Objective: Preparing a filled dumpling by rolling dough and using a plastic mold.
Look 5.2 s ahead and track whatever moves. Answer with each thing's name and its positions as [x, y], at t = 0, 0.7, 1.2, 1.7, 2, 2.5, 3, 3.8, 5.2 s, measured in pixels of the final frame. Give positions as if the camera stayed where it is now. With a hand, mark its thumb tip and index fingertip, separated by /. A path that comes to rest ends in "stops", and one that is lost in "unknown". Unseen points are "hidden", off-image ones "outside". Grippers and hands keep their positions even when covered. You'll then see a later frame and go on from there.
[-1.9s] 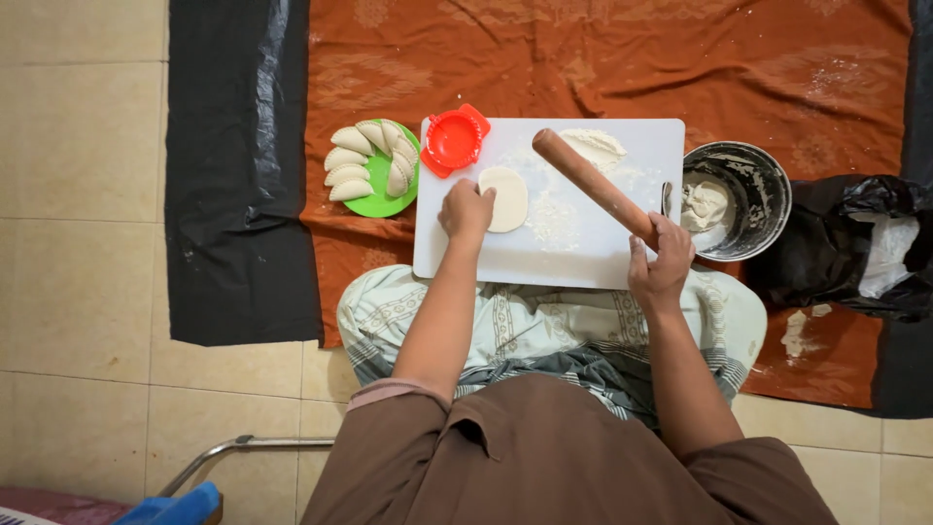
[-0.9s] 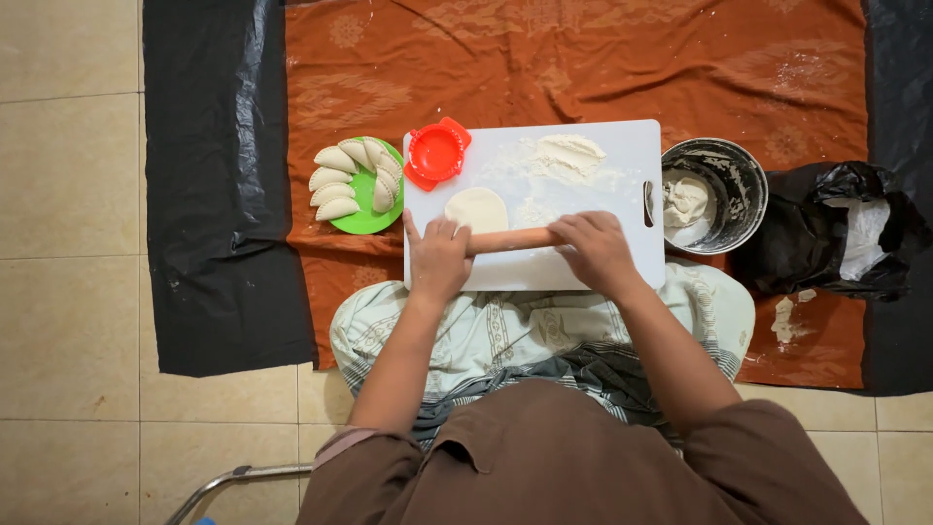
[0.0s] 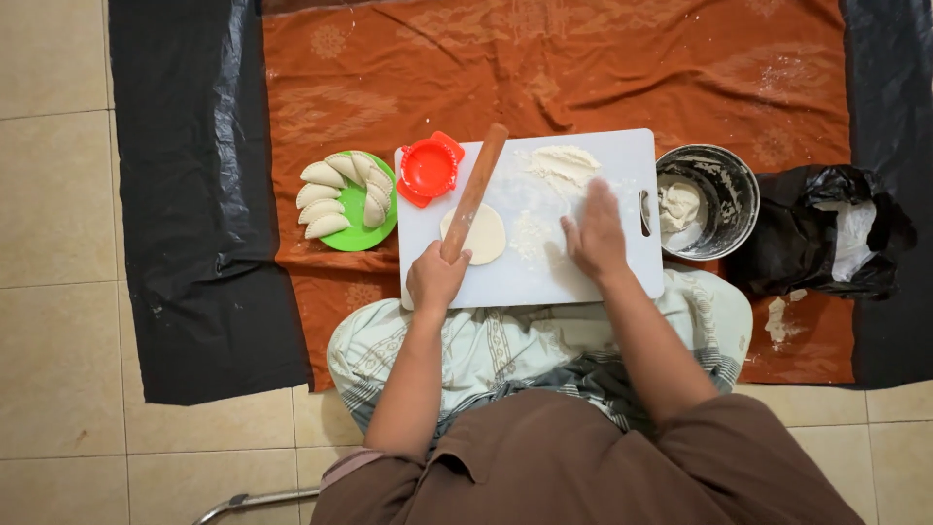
right hand: [564, 218]/[593, 183] [545, 232]/[549, 188] [523, 246]/[518, 202] [516, 262]/[532, 216] [492, 279]/[508, 231] [574, 235]/[607, 197] [509, 282]/[521, 238] [519, 226]/[562, 192] [516, 248]/[526, 198]

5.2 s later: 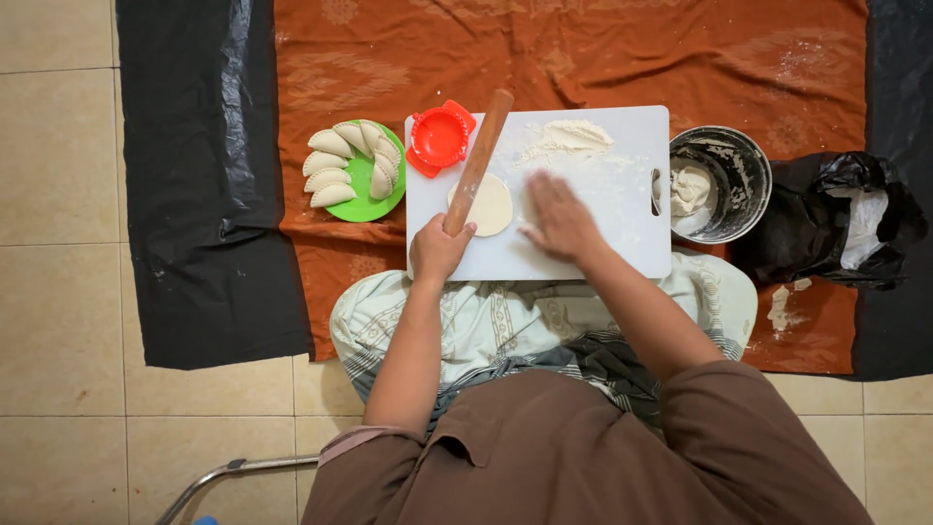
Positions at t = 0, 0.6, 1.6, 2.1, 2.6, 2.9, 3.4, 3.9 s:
wooden rolling pin: [474, 171] [470, 168] [455, 165] [535, 199] [580, 191] [577, 219] [584, 169] [578, 234]
left hand: [472, 227]/[456, 236] [471, 226]/[457, 235] [464, 222]/[453, 234] [514, 241]/[497, 232] [562, 159]/[542, 123] [558, 198]/[537, 162] [561, 100]/[533, 76] [551, 231]/[528, 199]
right hand: [517, 229]/[530, 178] [488, 241]/[500, 192] [612, 215]/[636, 202] [603, 209]/[634, 185] [607, 132]/[630, 107] [608, 190]/[629, 164] [616, 97]/[630, 79] [606, 252]/[598, 222]

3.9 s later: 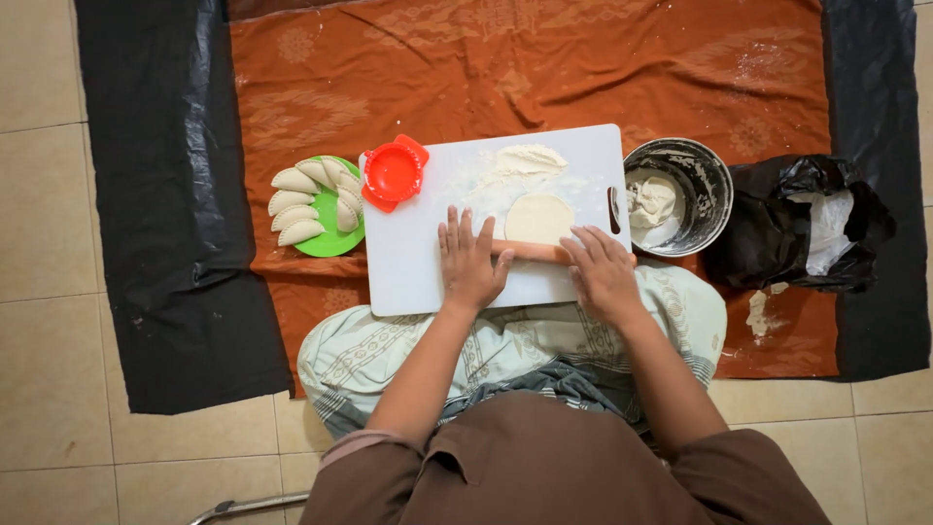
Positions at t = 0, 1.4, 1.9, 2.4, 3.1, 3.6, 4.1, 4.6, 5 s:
wooden rolling pin: [542, 252] [545, 245] [597, 206] [637, 195] [551, 208] [548, 239] [584, 210] [604, 201] [654, 190]
flat round dough wrapper: [539, 226] [539, 226] [543, 218] [552, 222] [542, 225] [542, 225] [542, 225] [543, 224] [572, 213]
left hand: [515, 252]/[491, 220] [522, 265]/[517, 241] [549, 251]/[559, 229] [533, 209]/[531, 199] [519, 176]/[491, 145] [518, 229]/[503, 193] [507, 246]/[497, 221] [545, 212]/[535, 201] [556, 213]/[544, 198]
right hand: [572, 268]/[561, 240] [581, 267]/[571, 236] [625, 248]/[637, 220] [656, 253]/[673, 225] [578, 171]/[586, 140] [580, 247]/[584, 219] [612, 252]/[623, 224] [632, 244]/[650, 221] [672, 239]/[699, 216]

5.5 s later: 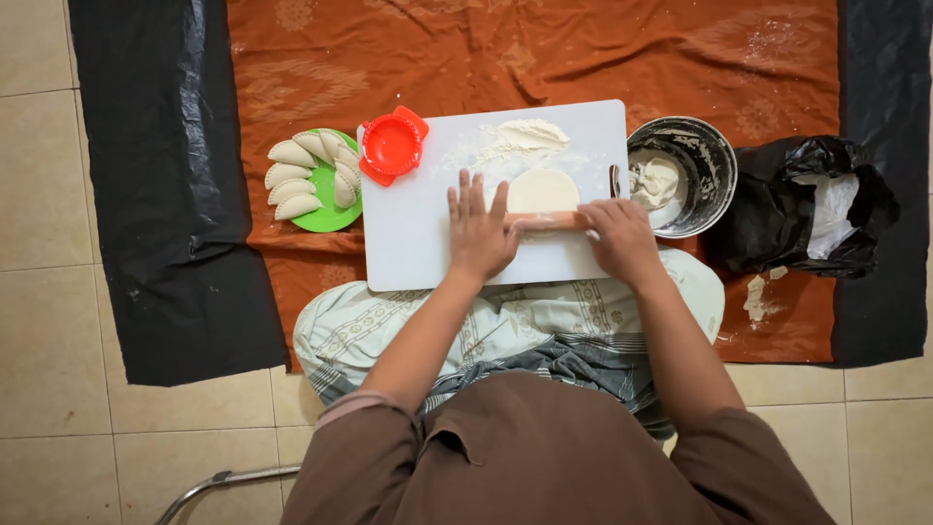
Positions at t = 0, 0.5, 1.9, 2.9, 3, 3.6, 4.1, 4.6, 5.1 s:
wooden rolling pin: [554, 220] [559, 200] [625, 177] [551, 223] [550, 214] [553, 230] [610, 178] [605, 171] [617, 168]
flat round dough wrapper: [544, 201] [544, 201] [547, 204] [542, 207] [542, 207] [542, 207] [537, 205] [541, 222] [555, 227]
left hand: [527, 221]/[504, 184] [531, 181]/[508, 150] [533, 196]/[518, 188] [527, 220]/[505, 188] [528, 206]/[507, 172] [524, 242]/[507, 207] [544, 209]/[532, 171] [548, 227]/[517, 201] [553, 219]/[542, 217]
right hand: [585, 233]/[580, 210] [585, 170]/[600, 138] [634, 225]/[669, 196] [580, 236]/[569, 204] [570, 211]/[568, 175] [585, 238]/[581, 208] [638, 219]/[655, 193] [626, 223]/[650, 197] [637, 222]/[665, 194]

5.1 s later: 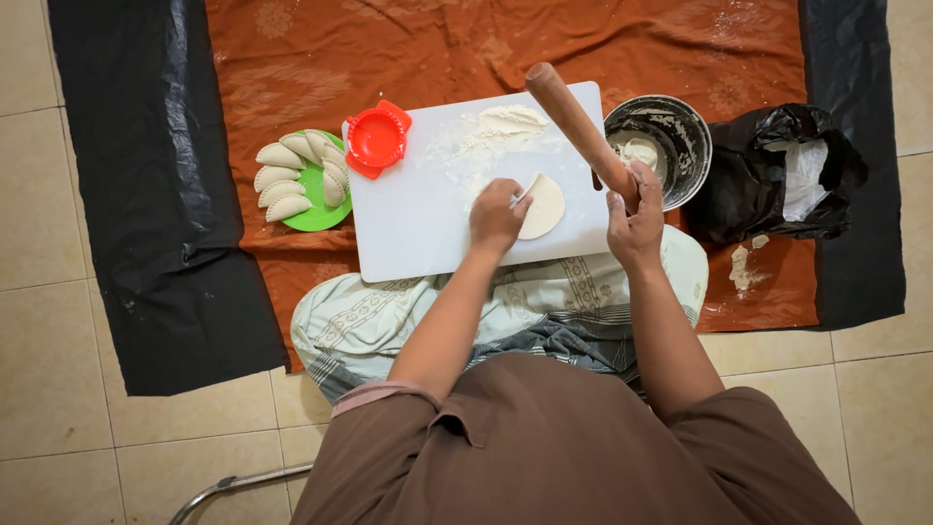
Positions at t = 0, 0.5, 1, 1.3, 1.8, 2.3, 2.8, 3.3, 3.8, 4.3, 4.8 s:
wooden rolling pin: [588, 139] [586, 145] [534, 211] [526, 169] [528, 203] [522, 180] [534, 212] [522, 115] [516, 121] stops
flat round dough wrapper: [534, 206] [516, 195] stops
red plastic dumpling mold: [376, 139] [376, 139] [376, 139] [376, 139] [376, 139] [376, 139] [376, 139] [376, 139] [376, 139] [382, 127] [394, 205]
left hand: [531, 198]/[520, 197] [550, 211]/[537, 193] [519, 209]/[496, 177] [498, 129]/[473, 110] [511, 203]/[492, 169] [500, 155]/[470, 129] [501, 240]/[481, 206] [465, 237]/[444, 211] [462, 229]/[442, 204] [400, 152]/[379, 125] [423, 228]/[415, 219]
right hand: [612, 191]/[636, 159] [614, 192]/[633, 160] [560, 213]/[561, 174] [545, 120]/[550, 83] [558, 189]/[569, 155] [538, 142]/[555, 104] [570, 222]/[561, 197] [553, 139]/[552, 111] [548, 145]/[550, 110] [547, 150]/[554, 125] [531, 190]/[547, 158]

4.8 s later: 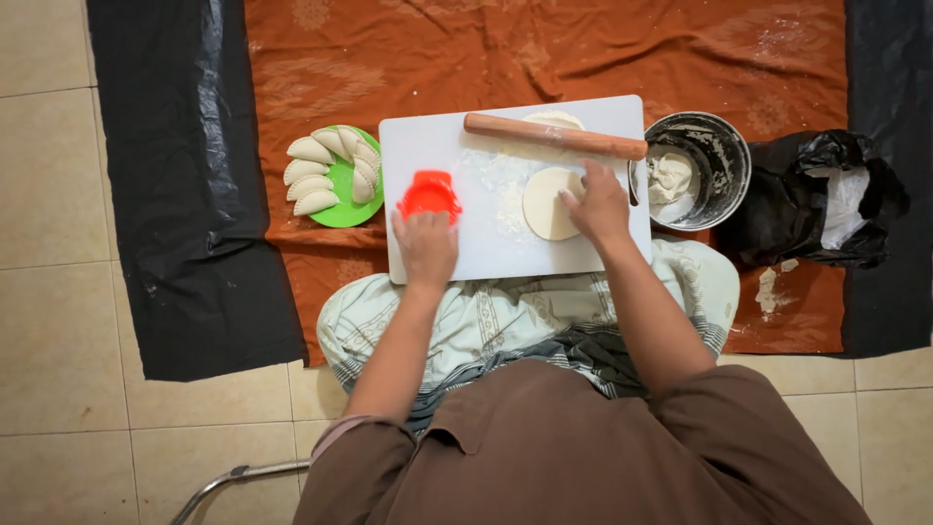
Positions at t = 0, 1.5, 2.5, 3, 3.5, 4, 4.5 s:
flat round dough wrapper: [555, 203] [524, 213] [519, 209] [511, 208] [521, 221] [521, 234] [528, 241]
red plastic dumpling mold: [429, 204] [523, 214] [519, 211] [510, 211] [520, 218] [523, 231] [528, 236]
left hand: [454, 228]/[447, 219] [509, 209]/[502, 192] [492, 211]/[480, 193] [488, 206]/[470, 189] [509, 209]/[488, 191] [519, 220]/[509, 208] [527, 234]/[519, 214]
right hand: [564, 197]/[583, 166] [546, 218]/[561, 193] [555, 206]/[565, 192] [526, 195]/[533, 169] [535, 214]/[541, 189] [530, 217]/[528, 201] [530, 216]/[531, 207]

